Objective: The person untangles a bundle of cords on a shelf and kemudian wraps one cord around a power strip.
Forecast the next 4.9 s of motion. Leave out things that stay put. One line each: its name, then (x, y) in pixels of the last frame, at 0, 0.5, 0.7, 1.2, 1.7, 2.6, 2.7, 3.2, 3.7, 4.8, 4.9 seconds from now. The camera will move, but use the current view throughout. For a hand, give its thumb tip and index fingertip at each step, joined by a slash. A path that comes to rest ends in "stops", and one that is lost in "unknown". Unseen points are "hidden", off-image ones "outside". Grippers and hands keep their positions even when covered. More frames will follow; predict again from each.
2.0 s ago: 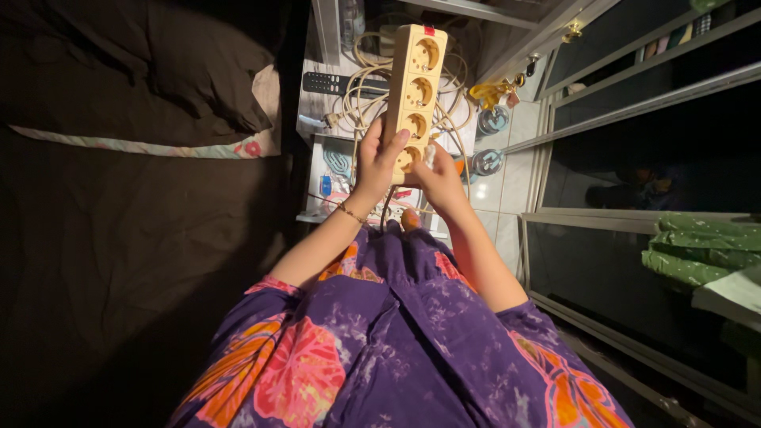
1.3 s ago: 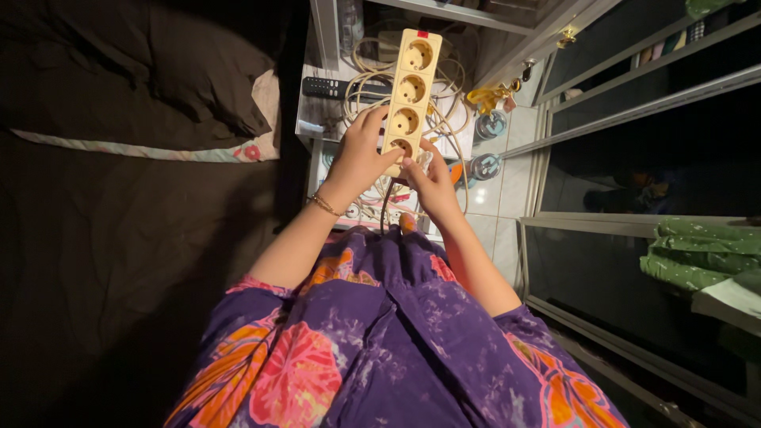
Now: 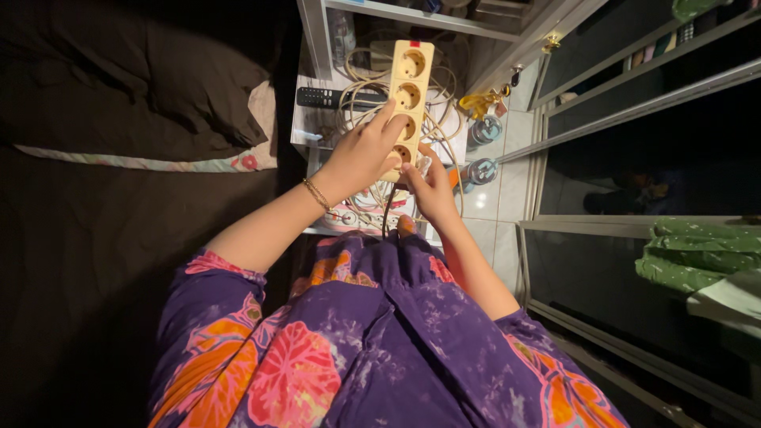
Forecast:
cream four-socket power strip: (405, 111) (406, 110) (413, 109) (395, 109) (405, 116) (408, 125) (408, 124) (410, 123) (408, 127) stops
crumpled white tissue: (423, 165) (422, 165) (423, 164) (423, 156) (432, 123) (420, 131) (420, 133) (413, 140) (406, 146) (400, 144) (401, 136)
left hand: (394, 162)/(399, 123) (393, 148)/(402, 123) (394, 144)/(411, 113) (371, 127)/(394, 126) (379, 139)/(376, 130) (396, 147)/(388, 132) (397, 148)/(388, 133) (397, 148)/(388, 132) (392, 151)/(389, 135) (383, 153)/(381, 134) (381, 151)/(382, 133)
right hand: (406, 165)/(412, 141) (404, 166)/(409, 144) (407, 164)/(411, 143) (425, 155)/(422, 142) (430, 132)/(435, 119) (412, 155)/(409, 130) (411, 158)/(409, 130) (408, 153)/(411, 139) (421, 157)/(413, 140) (409, 164)/(396, 150) (412, 158)/(403, 145)

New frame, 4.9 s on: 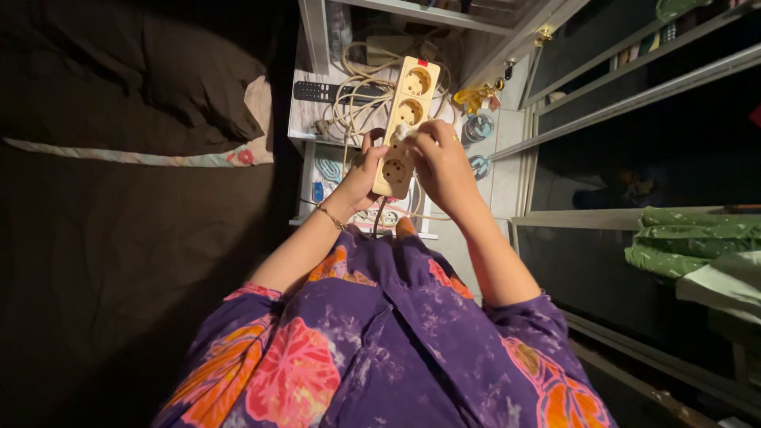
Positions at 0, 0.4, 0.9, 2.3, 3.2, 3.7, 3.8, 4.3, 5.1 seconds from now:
cream four-socket power strip: (404, 127) (404, 133) (387, 118) (409, 119) (407, 122) (406, 122) (404, 121) (401, 126) (401, 126)
left hand: (382, 148)/(383, 129) (392, 142)/(389, 142) (382, 126)/(379, 124) (391, 113)/(395, 124) (391, 119)/(395, 125) (389, 119)/(395, 125) (387, 121)/(394, 126) (387, 123)/(390, 130) (385, 127)/(388, 130)
right hand: (414, 156)/(407, 142) (413, 173)/(408, 138) (517, 249)/(510, 210) (407, 153)/(398, 135) (405, 152)/(399, 140) (414, 140)/(406, 133) (409, 148)/(402, 133) (405, 157)/(396, 137) (405, 141)/(408, 137)

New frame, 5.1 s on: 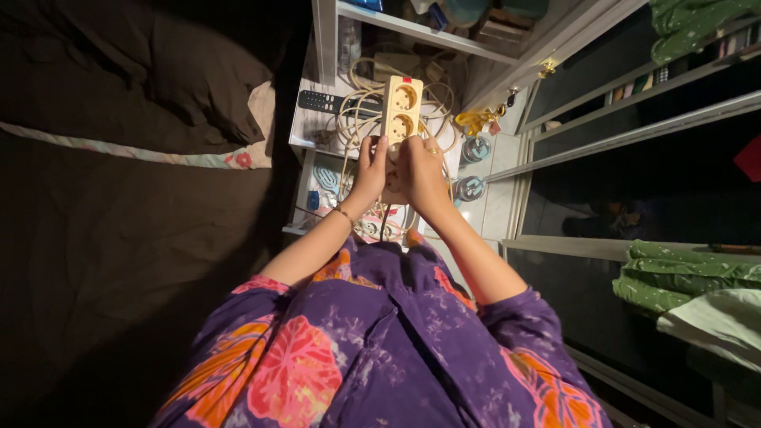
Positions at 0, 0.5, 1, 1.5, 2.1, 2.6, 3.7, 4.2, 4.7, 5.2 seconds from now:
crumpled white tissue: (396, 152) (431, 142) (410, 128) (418, 130) (417, 131) (434, 127) (418, 126) (411, 121) (417, 110) (424, 98)
right hand: (403, 155)/(406, 151) (444, 136)/(441, 127) (412, 145)/(408, 126) (411, 157)/(400, 137) (423, 153)/(402, 134) (441, 140)/(432, 126) (416, 150)/(412, 127) (407, 145)/(407, 124) (414, 142)/(416, 134) (427, 110)/(433, 99)

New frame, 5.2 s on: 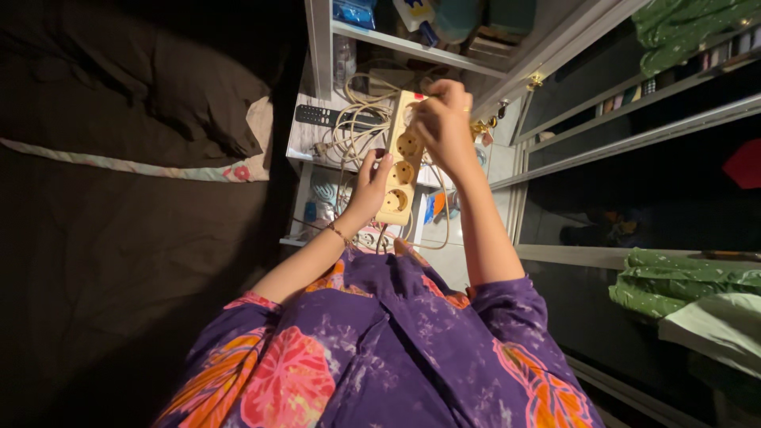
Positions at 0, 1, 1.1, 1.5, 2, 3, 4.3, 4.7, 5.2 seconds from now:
cream four-socket power strip: (404, 158) (390, 162) (388, 158) (379, 154) (374, 153) (373, 154) (387, 168) stops
crumpled white tissue: (417, 112) (403, 112) (400, 107) (391, 107) (388, 112) (392, 106) (400, 120) (401, 123) (398, 111)
left hand: (389, 159)/(393, 159) (377, 118)/(393, 121) (379, 112)/(386, 117) (373, 114)/(382, 123) (369, 112)/(377, 117) (371, 111)/(382, 119) (382, 125)/(392, 133) (383, 130)/(388, 139) (382, 121)/(395, 126)
right hand: (420, 123)/(426, 113) (393, 116)/(407, 101) (392, 110)/(408, 98) (386, 106)/(394, 104) (384, 108)/(399, 110) (391, 111)/(404, 108) (400, 144)/(397, 132) (401, 143)/(401, 137) (397, 137)/(400, 116)

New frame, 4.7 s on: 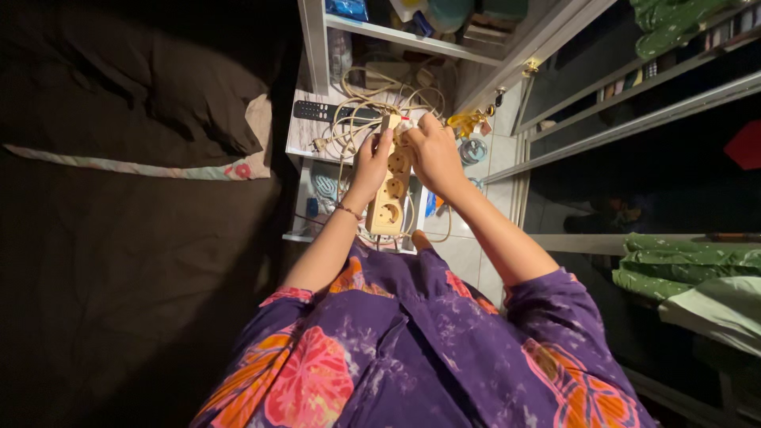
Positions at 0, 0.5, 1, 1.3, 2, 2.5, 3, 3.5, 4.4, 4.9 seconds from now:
cream four-socket power strip: (394, 174) (394, 168) (387, 167) (382, 165) (375, 175) (372, 169) (377, 175) (378, 177) (384, 173) (384, 167)
crumpled white tissue: (408, 126) (404, 116) (394, 117) (392, 118) (392, 135) (395, 137) (397, 139) (429, 140) (389, 131) (399, 117)
left hand: (388, 133)/(394, 141) (388, 124)/(401, 129) (374, 122)/(383, 123) (373, 121)/(384, 130) (372, 134)/(375, 148) (361, 130)/(369, 136) (366, 131)/(376, 138) (368, 131)/(378, 138) (374, 128)/(384, 135) (378, 127)/(388, 140)
right hand: (408, 147)/(408, 141) (404, 141)/(407, 120) (390, 143)/(389, 120) (385, 144)/(387, 123) (390, 154)/(386, 146) (386, 148)/(377, 141) (409, 150)/(401, 143) (437, 142)/(431, 144) (391, 131)/(406, 117) (397, 121)/(408, 113)

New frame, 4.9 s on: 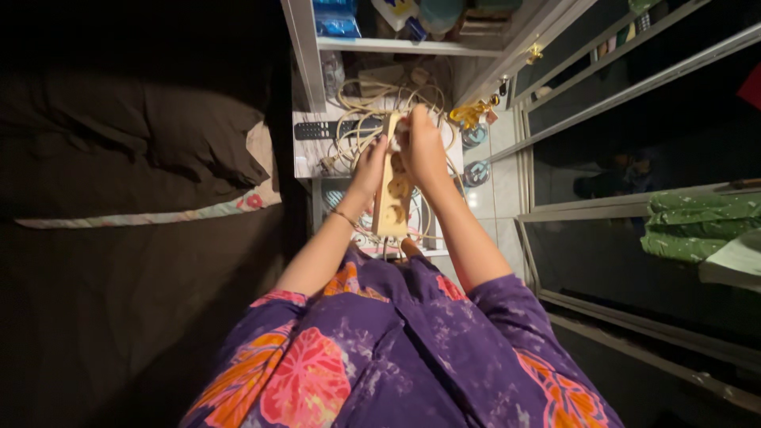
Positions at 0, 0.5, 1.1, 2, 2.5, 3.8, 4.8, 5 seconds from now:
crumpled white tissue: (404, 125) (448, 121) (408, 151) (413, 150) (413, 150) (403, 142) hidden hidden
left hand: (384, 137)/(395, 148) (381, 143)/(405, 149) (386, 149)/(410, 152) (387, 152)/(413, 156) (387, 152)/(411, 157) (380, 143)/(407, 148) (385, 141)/(406, 144) (387, 141)/(404, 144)
right hand: (403, 129)/(412, 120) (444, 120)/(453, 119) (402, 162)/(410, 151) (405, 146)/(427, 134) (407, 151)/(430, 132) (402, 161)/(394, 149) (409, 163)/(406, 150) (408, 162)/(408, 156)

